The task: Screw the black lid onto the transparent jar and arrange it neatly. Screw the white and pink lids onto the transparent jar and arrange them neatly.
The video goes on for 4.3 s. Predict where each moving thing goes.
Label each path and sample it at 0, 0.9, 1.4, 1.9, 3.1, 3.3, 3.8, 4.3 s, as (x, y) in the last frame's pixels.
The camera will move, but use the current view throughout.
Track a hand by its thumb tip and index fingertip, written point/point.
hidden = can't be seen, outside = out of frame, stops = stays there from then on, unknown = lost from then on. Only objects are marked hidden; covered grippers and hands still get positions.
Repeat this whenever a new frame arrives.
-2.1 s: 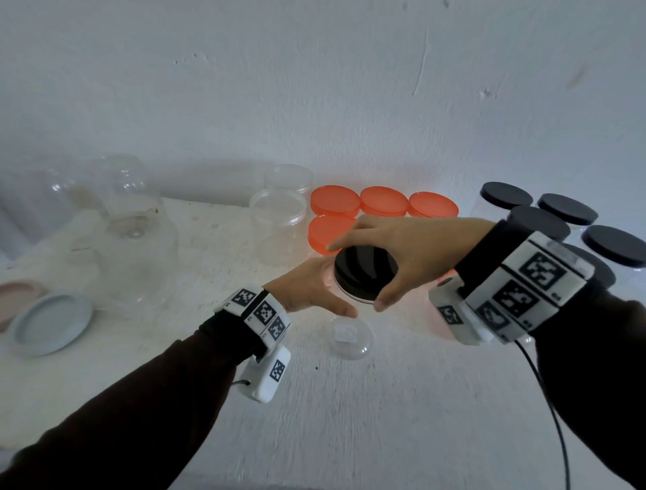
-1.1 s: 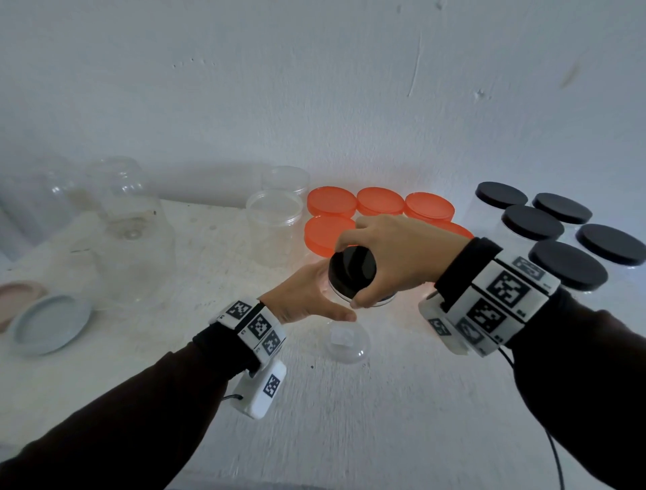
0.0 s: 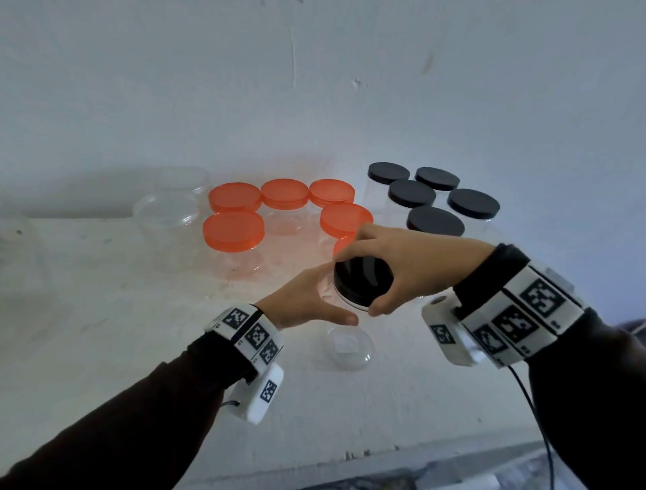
black lid: (364, 280) (507, 249) (487, 227) (491, 227) hidden hidden hidden hidden
transparent jar for black lid: (355, 325) (478, 283) (473, 265) (477, 263) hidden hidden hidden hidden
transparent jar with black lid: (426, 237) (429, 258) (426, 257) (426, 256) hidden hidden hidden hidden
wide transparent jar: outside outside outside outside outside outside (8, 289) (44, 255)
left hand: (361, 320)/(366, 268) (449, 251)/(450, 213) (439, 244)/(446, 212) (442, 246)/(447, 210) outside outside outside outside
right hand: (361, 309)/(328, 254) (506, 272)/(489, 223) (488, 248)/(480, 219) (493, 250)/(488, 221) (2, 298)/outside outside outside (48, 286)/(22, 208)

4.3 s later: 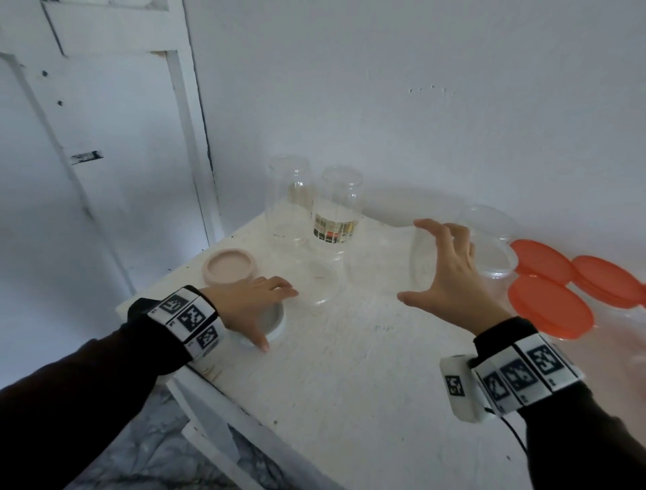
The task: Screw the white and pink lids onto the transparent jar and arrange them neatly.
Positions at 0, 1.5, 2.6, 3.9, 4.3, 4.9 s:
wide transparent jar: (392, 261) (400, 296) (411, 322) (388, 320) stops
clear plastic lid: (312, 283) (332, 266) (420, 290) (401, 286) stops
white lid: (261, 323) (253, 313) stops
left hand: (273, 346)/(300, 288) (332, 296)/(351, 244) (417, 322)/(437, 266) (403, 323)/(392, 263) (394, 321)/(390, 265) (400, 323)/(395, 261)
right hand: (399, 294)/(414, 223) (396, 344)/(430, 285) (400, 329)/(426, 294) (402, 316)/(372, 258) (378, 301)/(384, 249) (399, 314)/(368, 258)

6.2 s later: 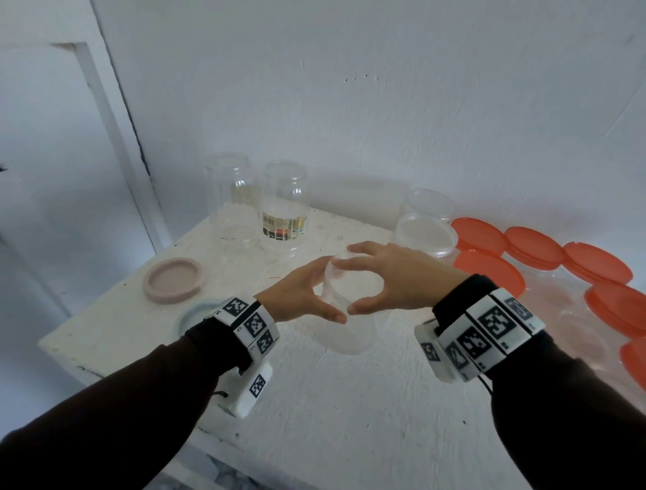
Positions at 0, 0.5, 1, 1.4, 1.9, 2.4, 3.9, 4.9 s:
wide transparent jar: (349, 317) (412, 309) (437, 305) (448, 314) (454, 323) (443, 316) (340, 265) (340, 265)
clear plastic lid: (358, 280) (418, 278) (429, 270) (441, 274) (442, 276) (436, 272) (419, 267) (419, 267)
white lid: (203, 321) (203, 321) (203, 321) (210, 320) (219, 318) (242, 323) (192, 217) (219, 180)
transparent jar with colorful label: (284, 208) (284, 208) (284, 208) (284, 208) (284, 208) (284, 208) (309, 227) (304, 249)
left hand: (351, 319)/(351, 262) (400, 301)/(396, 260) (406, 291)/(394, 262) (287, 305)/(283, 285) (243, 341)/(234, 294) (251, 343)/(261, 293) (204, 248)/(227, 194) (234, 212)/(251, 155)
right hand: (345, 310)/(329, 257) (413, 312)/(404, 281) (429, 301)/(415, 273) (430, 299)/(417, 272) (432, 304)/(418, 271) (406, 298)/(409, 261) (294, 239)/(310, 184) (284, 290)/(319, 244)

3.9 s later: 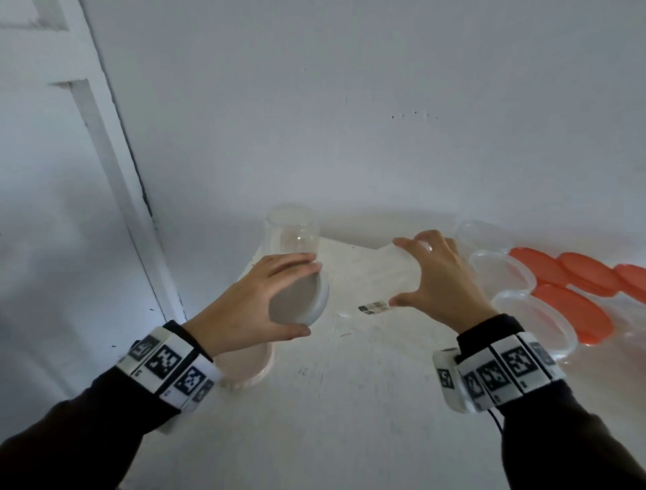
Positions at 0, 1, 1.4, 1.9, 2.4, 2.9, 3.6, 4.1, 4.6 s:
white lid: (299, 297) (342, 257) (361, 254) (403, 267) (423, 277) (422, 280) (407, 283) stops
transparent jar with colorful label: (389, 280) (380, 302) (383, 297) (400, 311) (390, 317) (394, 326) (386, 325) (385, 329) (387, 331)
left hand: (313, 332)/(323, 262) (357, 291)/(355, 219) (375, 287)/(375, 220) (413, 293)/(414, 234) (432, 301)/(442, 255) (424, 319)/(419, 232) (416, 330)/(401, 267) (405, 328)/(407, 273) (407, 331)/(408, 276)
right hand: (386, 299)/(393, 236) (383, 358)/(405, 299) (384, 350)/(403, 301) (397, 348)/(415, 304) (394, 352)/(410, 307) (422, 333)/(436, 270) (420, 317)/(369, 259) (431, 320)/(368, 269) (395, 320)/(377, 245)

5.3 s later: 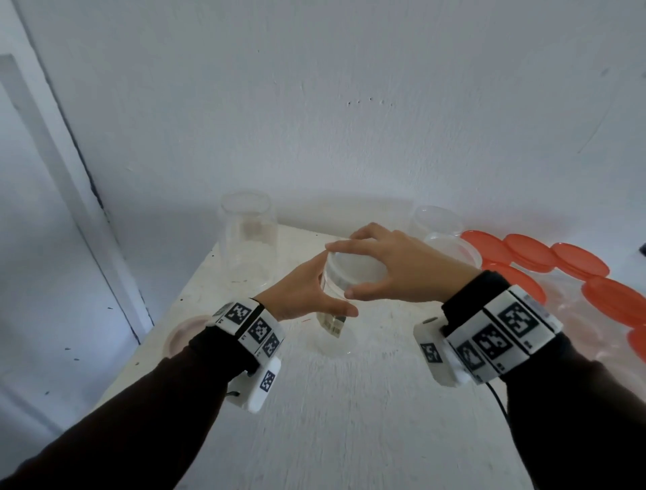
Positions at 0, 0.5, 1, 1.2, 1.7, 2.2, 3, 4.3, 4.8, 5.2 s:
white lid: (358, 270) (346, 250) (340, 205) (336, 194) (334, 182) stops
transparent jar with colorful label: (342, 313) (334, 290) (330, 239) (329, 227) (328, 216) stops
pink lid: (190, 339) (190, 339) (190, 339) (190, 339) (190, 339) (190, 339) (204, 343) (190, 224) (232, 194) (275, 196)
tall transparent jar: (248, 239) (248, 239) (249, 237) (248, 237) (249, 235) (245, 236) (270, 222) (270, 235) (292, 241) (287, 249)
left hand: (357, 310)/(359, 255) (282, 208)/(281, 189) (270, 228)/(254, 184) (273, 228)/(255, 186) (272, 227)/(255, 183) (221, 221)/(210, 203) (204, 381)/(238, 317) (209, 244)/(204, 202) (248, 213)/(246, 171) (290, 210)/(296, 180)
right hand: (340, 291)/(322, 242) (336, 295)/(325, 224) (327, 232)/(332, 185) (324, 219)/(331, 176) (320, 208)/(329, 169) (273, 185)/(275, 158) (265, 250)/(262, 192) (272, 273)/(295, 240) (288, 272)/(311, 232) (286, 271)/(304, 241)

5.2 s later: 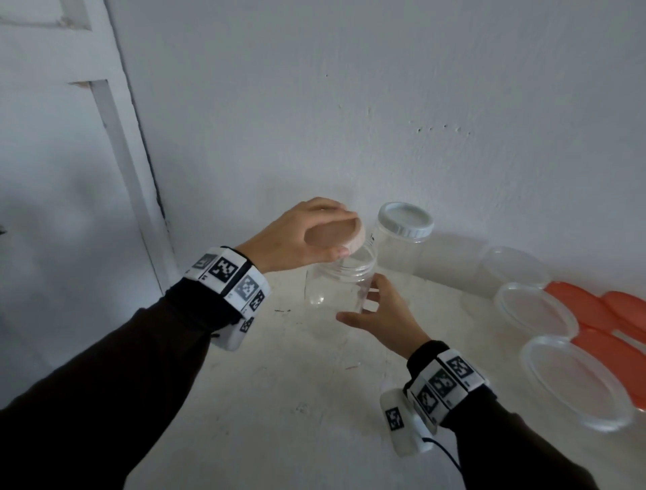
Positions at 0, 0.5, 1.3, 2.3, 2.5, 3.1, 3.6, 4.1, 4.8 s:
white lid: (406, 219) (406, 219) (406, 219) (406, 219) (406, 219) (406, 219) (406, 219) (405, 218) (369, 204)
transparent jar with colorful label: (397, 256) (397, 256) (397, 256) (397, 256) (397, 256) (397, 256) (397, 256) (391, 257) (360, 242)
pink lid: (335, 235) (347, 249) (335, 247) (341, 251) (339, 252) (339, 252) (340, 239) (326, 204) (315, 192)
tall transparent jar: (338, 287) (334, 289) (324, 293) (327, 296) (327, 297) (327, 297) (326, 280) (319, 241) (312, 227)
left hand: (348, 250)/(356, 214) (360, 264)/(372, 234) (346, 289)/(325, 238) (339, 293)/(337, 243) (337, 292)/(337, 243) (339, 293)/(336, 244) (338, 279)/(326, 228) (328, 236)/(317, 203) (319, 221)/(310, 192)
right hand: (335, 312)/(357, 278) (332, 312)/(353, 278) (330, 273)/(310, 219) (319, 271)/(312, 214) (341, 278)/(305, 233) (316, 267)/(303, 229) (368, 231)/(387, 199) (383, 253)/(423, 238) (352, 241)/(386, 226)

